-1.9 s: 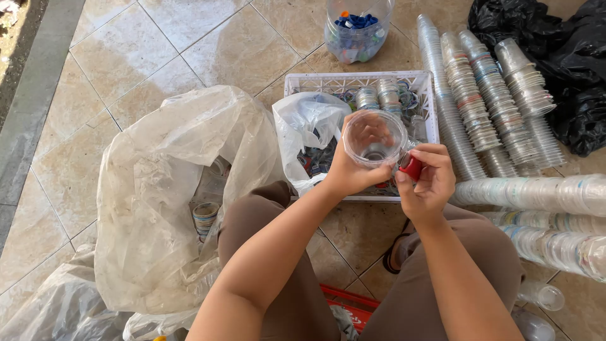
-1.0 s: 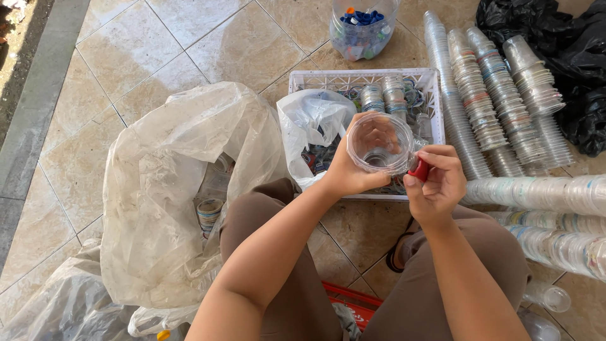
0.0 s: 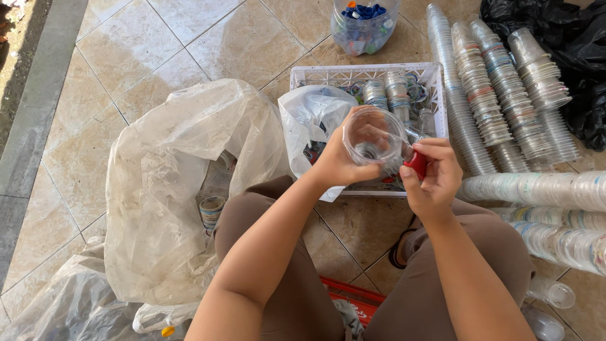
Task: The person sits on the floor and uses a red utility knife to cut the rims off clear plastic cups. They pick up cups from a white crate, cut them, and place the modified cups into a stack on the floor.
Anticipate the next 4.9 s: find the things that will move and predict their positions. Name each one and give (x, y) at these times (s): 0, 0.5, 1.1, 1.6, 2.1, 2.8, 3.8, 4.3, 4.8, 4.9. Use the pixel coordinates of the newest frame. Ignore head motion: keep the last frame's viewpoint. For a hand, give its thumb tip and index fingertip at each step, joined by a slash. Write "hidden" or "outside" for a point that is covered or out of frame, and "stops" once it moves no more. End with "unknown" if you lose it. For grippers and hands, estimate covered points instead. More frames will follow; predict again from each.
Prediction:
red utility knife: (415, 163) (365, 169) (371, 164) (373, 165) (366, 152) (379, 151) (422, 170) (423, 171) (432, 162) (435, 162)
clear plastic cup: (373, 138) (315, 148) (324, 159) (325, 156) (317, 156) (334, 127) (391, 139) (394, 140) (395, 139) (400, 131)
left hand: (385, 166)/(386, 142) (324, 168)/(322, 132) (327, 181)/(334, 150) (326, 179)/(335, 149) (325, 182)/(326, 140) (349, 145)/(325, 113) (390, 136)/(399, 113) (393, 136)/(402, 113) (401, 138)/(398, 112) (413, 150)/(391, 109)
right hand: (404, 164)/(416, 147) (357, 169)/(356, 134) (344, 173)/(347, 164) (353, 159)/(357, 158) (353, 158)/(351, 150) (385, 138)/(383, 133) (433, 150)/(415, 151) (432, 150)/(415, 152) (447, 144)/(432, 143) (450, 142)/(439, 140)

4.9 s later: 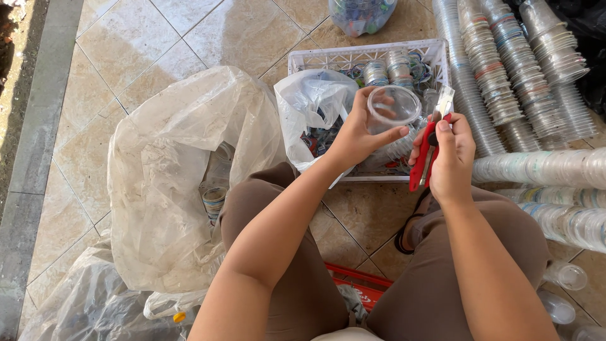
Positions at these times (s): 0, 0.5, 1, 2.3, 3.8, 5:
red utility knife: (430, 142) (429, 145) (409, 155) outside outside (592, 255)
clear plastic cup: (392, 112) (395, 125) (382, 112) outside outside (602, 232)
left hand: (406, 131)/(383, 90) (410, 144)/(382, 105) (405, 141)/(381, 78) (371, 108)/(377, 69) outside (566, 250)/(569, 206)
right hand: (444, 121)/(433, 120) (423, 126)/(425, 124) (413, 123)/(409, 132) outside outside (604, 228)/(592, 214)

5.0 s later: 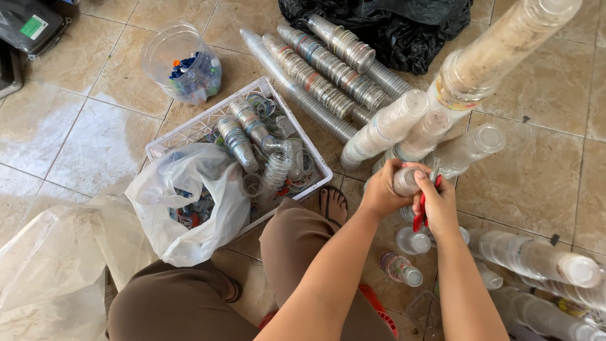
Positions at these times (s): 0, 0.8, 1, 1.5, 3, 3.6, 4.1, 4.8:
red utility knife: (426, 197) (429, 194) (432, 192) (454, 199) (299, 164) (245, 189) (241, 180) (231, 193)
clear ribbed plastic cup: (253, 184) (253, 184) (253, 184) (253, 184) (269, 165) (224, 197) (209, 193) (206, 203)
left hand: (417, 201)/(401, 167) (417, 201)/(403, 167) (418, 202)/(403, 155) (373, 221)/(363, 156) (252, 175)/(254, 182) (180, 187)/(191, 182) (216, 209)/(161, 169) (204, 224)/(158, 168)
right hand: (418, 174)/(410, 167) (423, 177)/(419, 161) (413, 182)/(423, 156) (427, 188)/(446, 167) (276, 155)/(284, 152) (221, 186)/(225, 180) (224, 173)/(223, 168) (221, 198)/(224, 191)

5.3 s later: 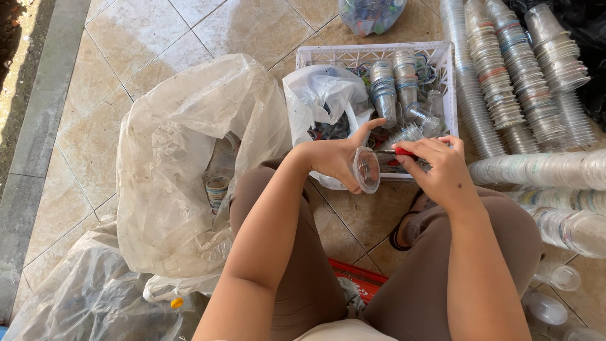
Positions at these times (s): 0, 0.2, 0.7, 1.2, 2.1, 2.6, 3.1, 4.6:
red utility knife: (407, 151) (407, 152) (406, 160) (406, 160) (406, 164) (408, 164) (402, 156) (400, 167)
left hand: (361, 195)/(385, 122) (354, 196)/(385, 133) (356, 195)/(388, 137) (359, 190)/(389, 135) (362, 186)/(389, 142) (360, 184)/(387, 136) (359, 187)/(392, 144) (352, 188)/(379, 156)
right hand: (398, 157)/(397, 146) (396, 158)/(399, 147) (387, 157)/(396, 154) (388, 157)/(399, 156) (385, 159)/(396, 161) (389, 163)/(401, 167) (381, 153)/(392, 151) (382, 166)/(392, 166)

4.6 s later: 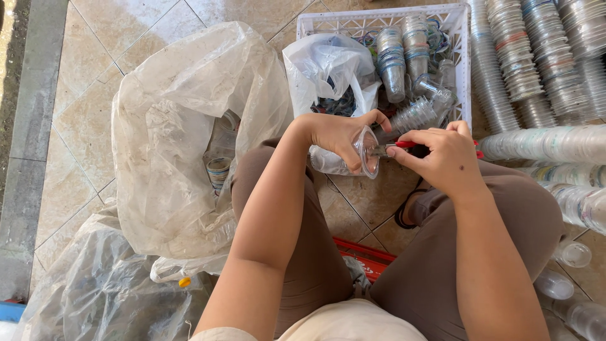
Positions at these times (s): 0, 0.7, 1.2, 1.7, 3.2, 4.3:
clear ribbed plastic cup: (365, 152) (363, 152) (360, 154) (357, 143) (361, 137) (366, 143)
left hand: (358, 171)/(387, 135) (354, 171)/(382, 134) (355, 173)/(387, 134) (349, 165)/(388, 114) (351, 154)/(381, 105) (356, 165)/(383, 104)

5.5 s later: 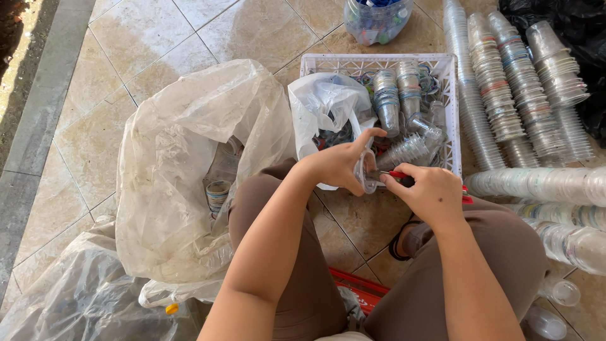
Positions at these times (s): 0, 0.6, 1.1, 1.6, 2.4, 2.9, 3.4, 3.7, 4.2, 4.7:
red utility knife: (401, 177) (402, 175) (401, 177) (406, 171) (412, 165) (416, 164) (414, 167) (408, 170) stops
clear ribbed plastic cup: (365, 171) (369, 168) (371, 170) (372, 161) (378, 161) (374, 159) (374, 159) (372, 161) (373, 159) (376, 158)
left hand: (357, 191)/(383, 134) (364, 187)/(385, 121) (362, 185)/(388, 120) (366, 179)/(384, 110) (374, 175)/(393, 109) (368, 172)/(387, 106) (367, 172)/(384, 107) (365, 174)/(385, 108) (365, 170)/(386, 104) (366, 165)/(394, 107)
right hand: (386, 175)/(400, 179) (386, 174)/(401, 180) (386, 175)/(401, 180) (393, 170)/(407, 178) (396, 163)/(410, 165) (396, 159)/(412, 161) (396, 165)/(412, 170) (391, 168)/(408, 175) (389, 165)/(404, 174) (390, 162)/(406, 172)

